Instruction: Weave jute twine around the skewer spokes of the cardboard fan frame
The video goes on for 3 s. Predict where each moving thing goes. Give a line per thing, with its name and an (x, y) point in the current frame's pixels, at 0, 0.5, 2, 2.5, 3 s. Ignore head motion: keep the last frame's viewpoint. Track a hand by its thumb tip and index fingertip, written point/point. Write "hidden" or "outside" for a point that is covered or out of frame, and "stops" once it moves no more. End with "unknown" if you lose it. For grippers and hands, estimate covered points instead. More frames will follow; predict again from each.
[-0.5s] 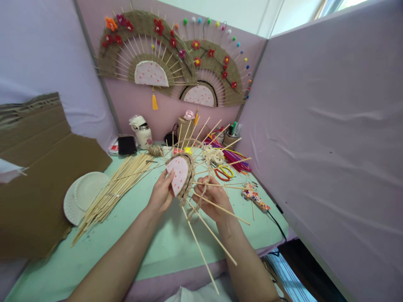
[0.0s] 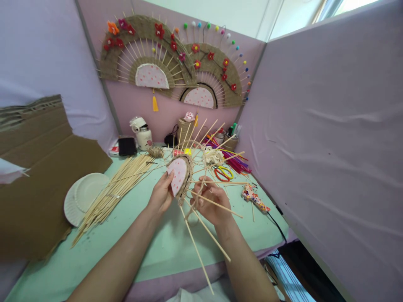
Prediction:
left hand: (175, 173)/(177, 168) (175, 173)/(176, 168) (180, 177)/(184, 173) stops
right hand: (209, 188)/(201, 181) (206, 187)/(209, 174) (202, 187)/(204, 162) (204, 187)/(203, 164) (202, 185)/(202, 165)

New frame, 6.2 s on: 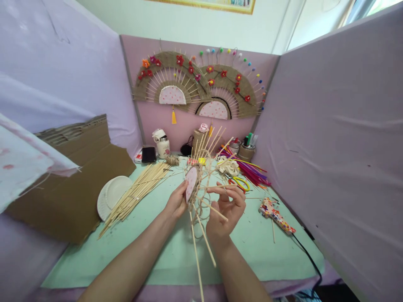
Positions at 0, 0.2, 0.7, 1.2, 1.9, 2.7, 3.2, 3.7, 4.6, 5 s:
cardboard fan frame with skewer spokes: (193, 180) (193, 180) (192, 180) (191, 180) (191, 179) (188, 175) (186, 173) (182, 173) (177, 171) (178, 171)
jute twine strand: (202, 206) (202, 207) (200, 209) (200, 209) (200, 210) (201, 208) (201, 211) (209, 211) (204, 207) (204, 208)
left hand: (190, 181)/(194, 178) (190, 180)/(193, 178) (188, 181)/(190, 176) (187, 180)/(188, 174) (186, 179)/(187, 174) (186, 178)/(182, 168) (185, 177)/(182, 171) (181, 175)/(176, 171) (178, 173)/(171, 170) (178, 173)/(171, 170)
right hand: (215, 201)/(227, 192) (219, 199)/(230, 192) (219, 199)/(230, 191) (221, 198)/(230, 192) (223, 195)/(232, 189) (225, 184)/(226, 183) (221, 200)/(212, 204) (233, 198)/(233, 201) (249, 195)/(250, 199) (275, 196)/(271, 195)

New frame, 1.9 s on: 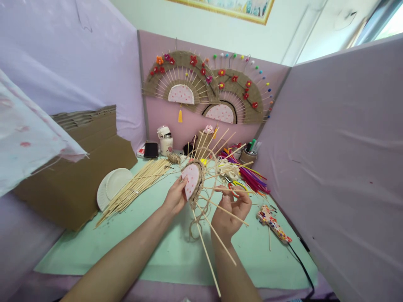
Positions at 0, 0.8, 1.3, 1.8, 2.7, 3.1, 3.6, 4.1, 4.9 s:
cardboard fan frame with skewer spokes: (193, 178) (191, 174) (189, 172) (185, 171) (180, 169) stops
floral hot glue gun: (272, 222) (272, 222) (272, 222) (272, 222) (272, 222) (272, 222) (273, 216) (286, 205) (235, 210)
left hand: (188, 178)/(189, 173) (188, 176)/(185, 167) (187, 175)/(185, 169) (184, 173)/(179, 168) (181, 171)/(174, 167) (182, 171)/(174, 167) stops
right hand: (227, 196)/(236, 191) (229, 186)/(229, 185) (222, 202)/(213, 204) (234, 201)/(233, 205) (250, 200)/(250, 204) (275, 204)/(271, 202) (269, 224)/(274, 216) (286, 210)/(281, 212) (231, 221)/(227, 215)

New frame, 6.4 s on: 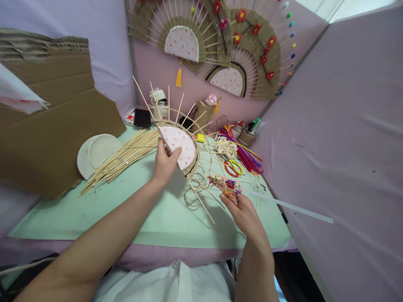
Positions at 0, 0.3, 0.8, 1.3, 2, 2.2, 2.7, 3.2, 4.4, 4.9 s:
floral hot glue gun: (227, 186) (226, 186) (226, 187) (239, 188) (259, 193) (257, 192) (261, 198) stops
right hand: (222, 194)/(219, 190) (222, 194)/(220, 192) (221, 195)/(220, 195) (232, 197)/(228, 195) (255, 198)/(262, 196) (252, 187)/(256, 182) (218, 179)/(222, 176) (216, 180)/(217, 177) (218, 181)/(216, 177) (220, 174)/(220, 172)

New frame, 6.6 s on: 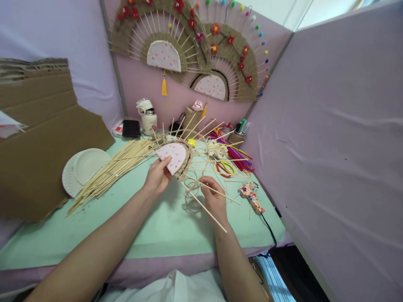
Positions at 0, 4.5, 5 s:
cardboard fan frame with skewer spokes: (176, 155) hidden (180, 163)
jute twine strand: (193, 190) (179, 194) (179, 194)
floral hot glue gun: (251, 196) (192, 201) (218, 198)
right hand: (201, 186)/(200, 181) (186, 212)/(179, 214) unknown

